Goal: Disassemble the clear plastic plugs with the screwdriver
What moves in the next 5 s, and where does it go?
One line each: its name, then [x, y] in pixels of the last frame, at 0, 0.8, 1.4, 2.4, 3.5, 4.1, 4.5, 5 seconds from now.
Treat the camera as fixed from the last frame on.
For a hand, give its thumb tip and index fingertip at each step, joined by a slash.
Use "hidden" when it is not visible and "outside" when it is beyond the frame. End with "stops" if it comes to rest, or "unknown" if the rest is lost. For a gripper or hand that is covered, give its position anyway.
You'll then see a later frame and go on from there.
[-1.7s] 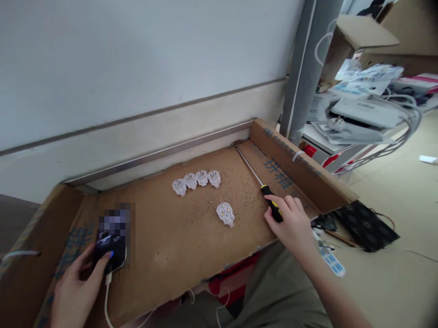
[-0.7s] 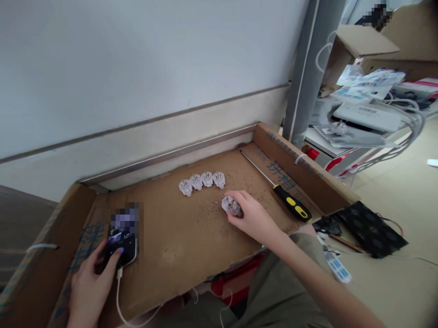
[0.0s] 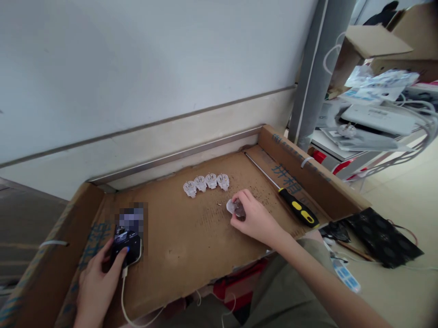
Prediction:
clear plastic plug cover: [238, 209] [234, 200] [239, 186] [246, 190] hidden hidden [246, 188] hidden
left hand: [124, 248]/[112, 241] [124, 248]/[113, 240] [124, 249]/[113, 240] [124, 248]/[113, 241] [124, 249]/[113, 241] [123, 249]/[114, 241] [120, 239]/[106, 233] [237, 191]/[237, 190]
right hand: [237, 214]/[234, 205] [230, 206]/[227, 195] [235, 187]/[232, 180] [235, 190]/[240, 190] [240, 184]/[235, 186] [240, 184]/[234, 183] [237, 187]/[237, 183] [237, 185]/[241, 186]

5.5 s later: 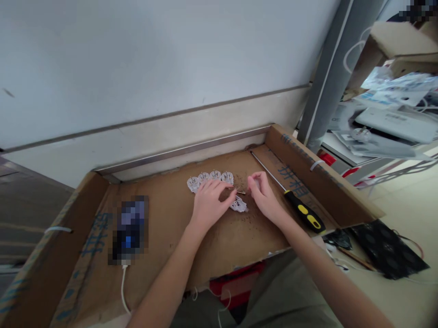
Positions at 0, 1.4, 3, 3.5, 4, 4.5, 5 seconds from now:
clear plastic plug cover: hidden [255, 188] [249, 210] [249, 209] [249, 210] [248, 217] [247, 214]
left hand: [234, 190]/[233, 190] [173, 203]/[168, 189] unknown
right hand: [250, 179]/[250, 181] [248, 188]/[245, 177] [246, 208]/[246, 203] [246, 209]/[245, 204] [244, 213]/[244, 205] [301, 214]/[305, 200] [268, 207]/[263, 197]

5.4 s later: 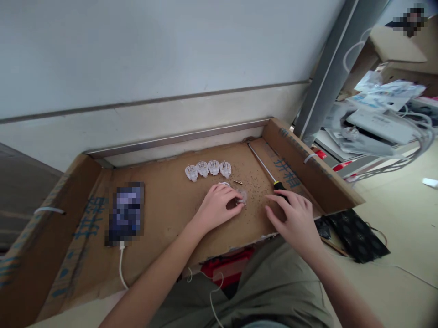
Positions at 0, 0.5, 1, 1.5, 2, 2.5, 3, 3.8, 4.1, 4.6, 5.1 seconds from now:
black and yellow screwdriver: [279, 188] [330, 178] hidden [345, 159] [336, 149] [302, 132] [303, 132] [307, 136] [310, 134] [315, 132] [285, 134]
right hand: [271, 208]/[270, 196] [333, 184]/[356, 168] unknown

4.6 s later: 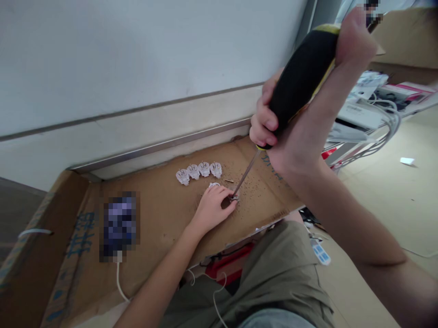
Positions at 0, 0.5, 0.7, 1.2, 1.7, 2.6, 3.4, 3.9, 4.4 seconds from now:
black and yellow screwdriver: [272, 129] [255, 133] [245, 130] [237, 132] [238, 123] [242, 116] [257, 125] [308, 106] [306, 137]
clear plastic plug cover: [235, 196] [235, 195] [236, 194] [237, 193] [240, 192] [241, 189] [239, 197] stops
right hand: [367, 17]/[273, 101] [263, 48]/[229, 103] [256, 17]/[228, 96] [222, 62]/[216, 90] outside/[219, 94] [203, 50]/[230, 90] [302, 12]/[241, 95] outside/[330, 40] [366, 123]/[348, 122]

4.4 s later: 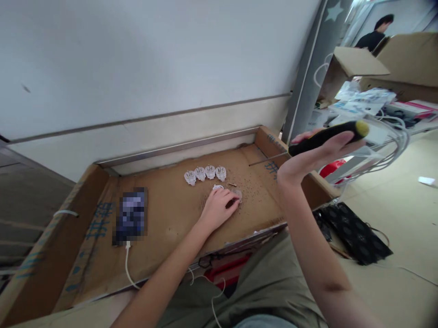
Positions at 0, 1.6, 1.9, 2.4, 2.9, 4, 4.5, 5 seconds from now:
black and yellow screwdriver: [301, 147] [295, 146] [294, 137] [282, 127] [285, 130] hidden [292, 134] [286, 130]
left hand: [238, 201]/[239, 201] [118, 231]/[113, 224] [113, 232]/[109, 222] [120, 216]/[116, 208] [123, 215]/[115, 209] [131, 221]/[117, 212] stops
right hand: [350, 138]/[337, 136] [314, 107]/[316, 129] [310, 93]/[311, 116] [309, 66]/[305, 99] [298, 80]/[302, 102] unknown

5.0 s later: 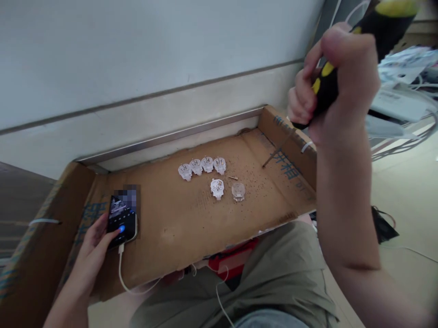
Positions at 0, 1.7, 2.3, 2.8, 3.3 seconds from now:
black and yellow screwdriver: [315, 107] [292, 168] [277, 186] stops
right hand: [327, 41]/[318, 74] [333, 192]/[322, 166] [246, 200]/[240, 190] [236, 193]/[233, 194] [235, 194]/[233, 195]

